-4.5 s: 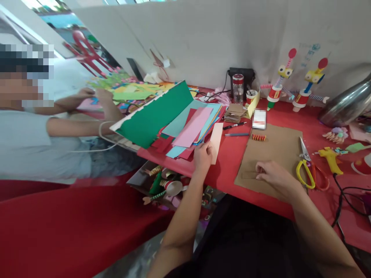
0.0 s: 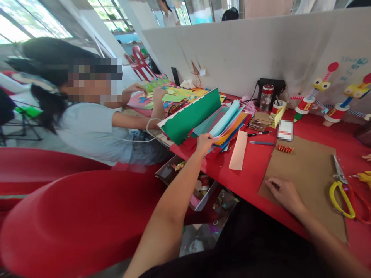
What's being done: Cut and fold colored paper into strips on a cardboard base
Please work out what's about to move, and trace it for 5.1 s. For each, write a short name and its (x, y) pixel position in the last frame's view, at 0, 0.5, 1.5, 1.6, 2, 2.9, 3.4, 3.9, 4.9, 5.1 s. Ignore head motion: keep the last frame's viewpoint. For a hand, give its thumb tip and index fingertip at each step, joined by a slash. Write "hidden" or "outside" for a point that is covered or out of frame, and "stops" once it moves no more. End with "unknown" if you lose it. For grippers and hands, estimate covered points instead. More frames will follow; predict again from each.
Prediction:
light blue paper sheet: (225, 120) (223, 122) (217, 117) (218, 113) (271, 173) (284, 194) (285, 189) (281, 188) (283, 190) (284, 190)
stack of colored paper sheets: (231, 129) (222, 134) stops
left hand: (219, 138)/(214, 142) (211, 137)/(213, 133) (192, 112)/(196, 110) (188, 110)/(193, 108) (246, 192)/(257, 196) (241, 196)/(245, 191) (250, 177)/(247, 179) (252, 170)/(247, 175) (251, 167)/(246, 167) (251, 167)/(247, 163)
right hand: (266, 181)/(268, 190) (267, 181)/(268, 190) (267, 181)/(268, 190) (267, 181)/(268, 190) (303, 201)/(293, 195) (330, 242)/(315, 231) (323, 216)/(322, 216) (321, 206)/(318, 196) (319, 202)/(317, 195) (319, 202)/(317, 194)

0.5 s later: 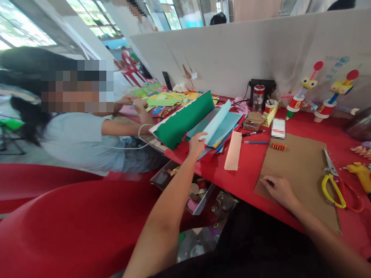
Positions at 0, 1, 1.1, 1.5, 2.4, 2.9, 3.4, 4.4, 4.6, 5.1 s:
light blue paper sheet: (216, 124) (209, 119) (209, 115) (263, 170) (278, 190) (279, 186) (275, 185) stops
left hand: (204, 139)/(206, 135) (182, 115)/(186, 113) (177, 114)/(182, 111) (239, 191)/(250, 194) (237, 195)/(241, 190) (245, 176)/(242, 179) (247, 169)/(242, 174) (246, 166)/(241, 167) (246, 166)/(242, 162) (248, 169)/(254, 163)
right hand: (261, 179)/(263, 188) (261, 179)/(263, 188) (261, 179)/(263, 188) (295, 195)/(283, 190) (323, 232)/(309, 223) (315, 208)/(314, 208) (314, 198)/(311, 189) (312, 195)/(309, 188) (311, 195)/(309, 188) (306, 201)/(286, 184)

